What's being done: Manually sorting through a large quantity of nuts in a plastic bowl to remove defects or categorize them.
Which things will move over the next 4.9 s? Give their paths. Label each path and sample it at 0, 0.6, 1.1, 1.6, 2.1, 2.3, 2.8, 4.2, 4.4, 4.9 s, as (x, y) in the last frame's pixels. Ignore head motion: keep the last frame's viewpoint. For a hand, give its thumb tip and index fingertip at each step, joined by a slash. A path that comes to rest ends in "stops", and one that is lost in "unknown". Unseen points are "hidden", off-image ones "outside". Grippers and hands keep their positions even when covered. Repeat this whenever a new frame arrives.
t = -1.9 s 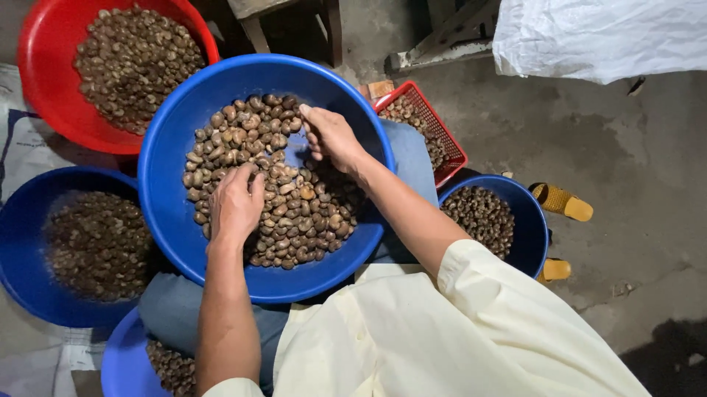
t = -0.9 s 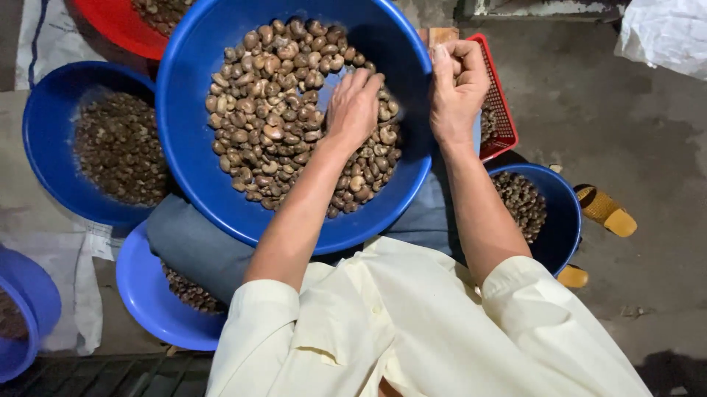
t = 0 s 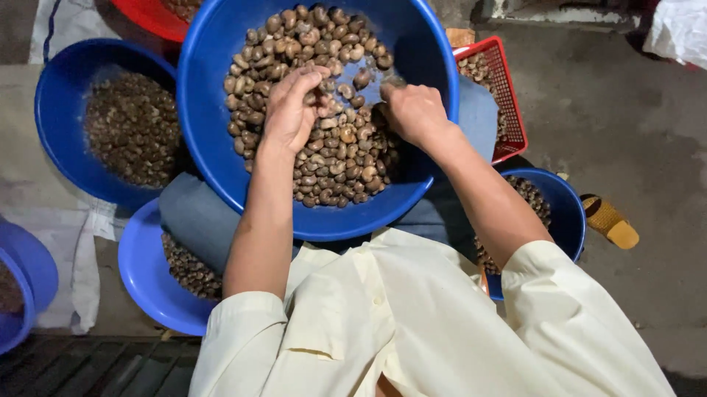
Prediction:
handful of brown cashew nuts: (456, 63) (411, 58) hidden hidden hidden hidden hidden (525, 157) (514, 137) (530, 217)
left hand: (317, 77)/(323, 75) (350, 98)/(353, 93) (341, 85)/(344, 84) (343, 113)/(335, 109) (340, 111)/(332, 113) (338, 113)/(338, 119) (311, 85)/(315, 72) (392, 136)/(395, 127) (387, 142)/(381, 136) (354, 106)/(364, 98)
right hand: (393, 106)/(396, 97) (424, 33)/(397, 38) (405, 97)/(407, 89) (383, 72)/(388, 65) (383, 62)/(389, 59) (375, 82)/(376, 75) (355, 105)/(359, 112) (535, 129)/(528, 151) (523, 111)/(522, 125) (536, 201)/(538, 200)

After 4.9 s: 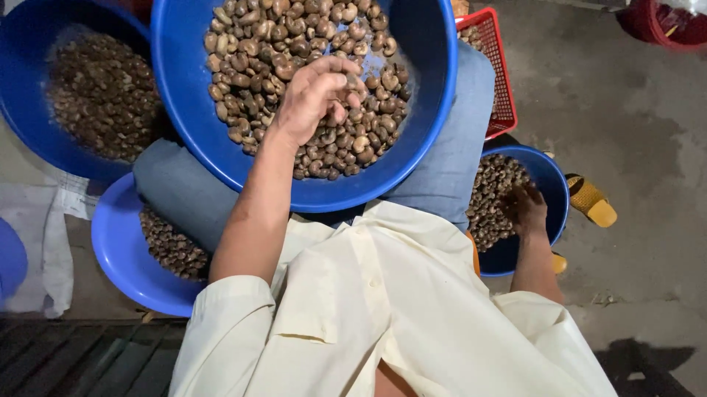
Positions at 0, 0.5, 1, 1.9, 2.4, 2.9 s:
left hand: (346, 82)/(356, 74) (375, 109)/(370, 97) (353, 107)/(354, 99) (368, 93)/(365, 77) (355, 136)/(359, 117) (323, 97)/(355, 64)
right hand: (522, 187)/(524, 186) (495, 120)/(512, 110) (381, 99)/(382, 98) (371, 65)/(349, 84) (479, 95)/(461, 103) (505, 189)/(512, 184)

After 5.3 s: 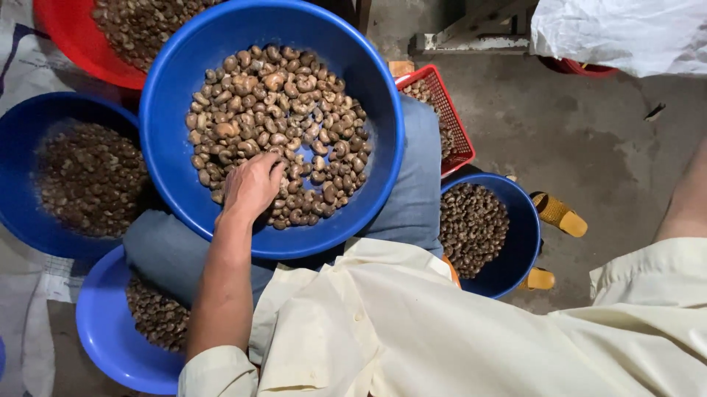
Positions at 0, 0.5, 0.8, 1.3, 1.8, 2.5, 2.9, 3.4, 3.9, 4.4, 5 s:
left hand: (280, 162)/(278, 158) (280, 165)/(278, 159) (280, 166)/(277, 160) (278, 164)/(274, 156) (279, 162)/(275, 152) (294, 161)/(297, 158) (316, 173)/(328, 163) (315, 155)/(320, 143) (276, 132)/(288, 123) (295, 187)/(276, 183) (295, 168)/(294, 168)

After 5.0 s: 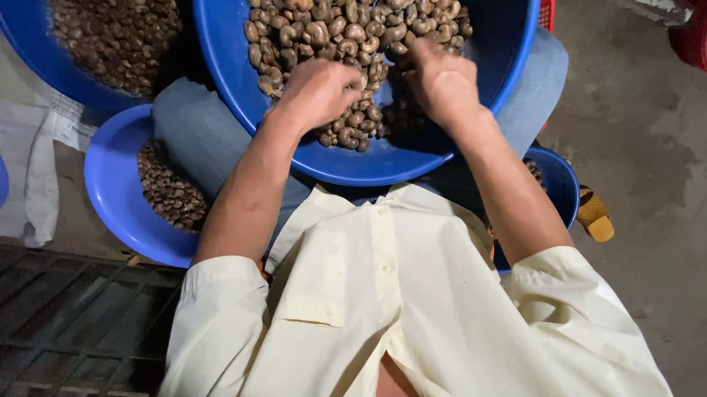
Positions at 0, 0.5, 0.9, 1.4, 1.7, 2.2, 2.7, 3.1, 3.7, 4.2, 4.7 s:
handful of brown cashew nuts: hidden hidden hidden hidden hidden hidden hidden (411, 62) (418, 58) (425, 54) hidden
handful of brown cashew nuts: hidden hidden hidden (324, 80) (321, 79) (316, 77) (310, 74) hidden hidden hidden (353, 99)
left hand: (354, 94)/(352, 93) (348, 107)/(351, 117) (341, 108)/(344, 97) (342, 67)/(344, 64) (333, 108)/(333, 96) (339, 99)/(342, 98) (311, 42)/(335, 51) (351, 98)/(346, 94) (339, 98)/(336, 107) (349, 109)/(345, 111) (362, 75)/(374, 92)
right hand: (410, 74)/(416, 48) (405, 69)/(414, 63) (390, 107)/(383, 100) (383, 114)/(380, 101) (394, 70)/(396, 71) (377, 76)/(377, 89) (362, 111)/(363, 92) (423, 46)/(402, 40) (373, 93)/(372, 69) (446, 24)/(421, 27) (420, 119)/(422, 112)

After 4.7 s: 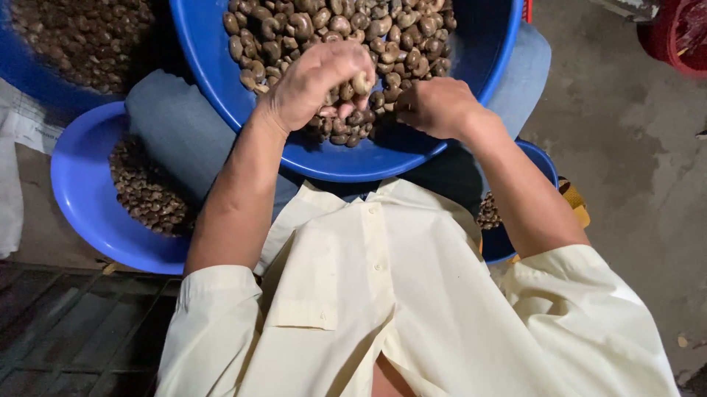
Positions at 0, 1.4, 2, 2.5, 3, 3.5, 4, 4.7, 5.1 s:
handful of brown cashew nuts: hidden hidden (538, 135) (488, 192) hidden hidden hidden hidden hidden
left hand: (361, 64)/(372, 83) (398, 102)/(400, 96) (313, 98)/(294, 41) (381, 116)/(374, 77) (268, 77)/(275, 76) (287, 89)/(302, 89) (262, 34)/(279, 35) (278, 76)/(287, 65) (295, 86)/(281, 80)
right hand: (412, 114)/(414, 107) (378, 77)/(356, 87) (575, 107)/(542, 107) (498, 181)/(488, 177) (484, 215)/(508, 200) (502, 58)/(504, 32) (324, 47)/(304, 26) (352, 7)/(332, 5) (311, 76)/(316, 66)

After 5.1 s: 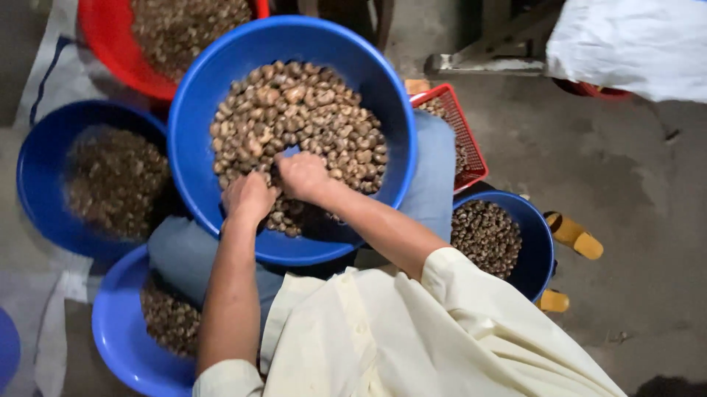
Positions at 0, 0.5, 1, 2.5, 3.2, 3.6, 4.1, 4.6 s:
handful of brown cashew nuts: hidden hidden (239, 171) (223, 175) hidden hidden (250, 175) (239, 165)
left hand: (271, 190)/(260, 188) (270, 175)/(266, 177) (236, 147)/(247, 151) (223, 152)/(233, 163) (271, 206)/(261, 198) (270, 188)/(260, 190) (240, 155)/(255, 154) (241, 152)/(246, 161)
right hand: (286, 179)/(289, 170) (283, 136)/(282, 141) (282, 156)/(291, 164) (293, 189)/(292, 178) (279, 153)/(287, 164) (306, 194)/(302, 183) (310, 186)/(308, 182) (314, 146)/(303, 141)

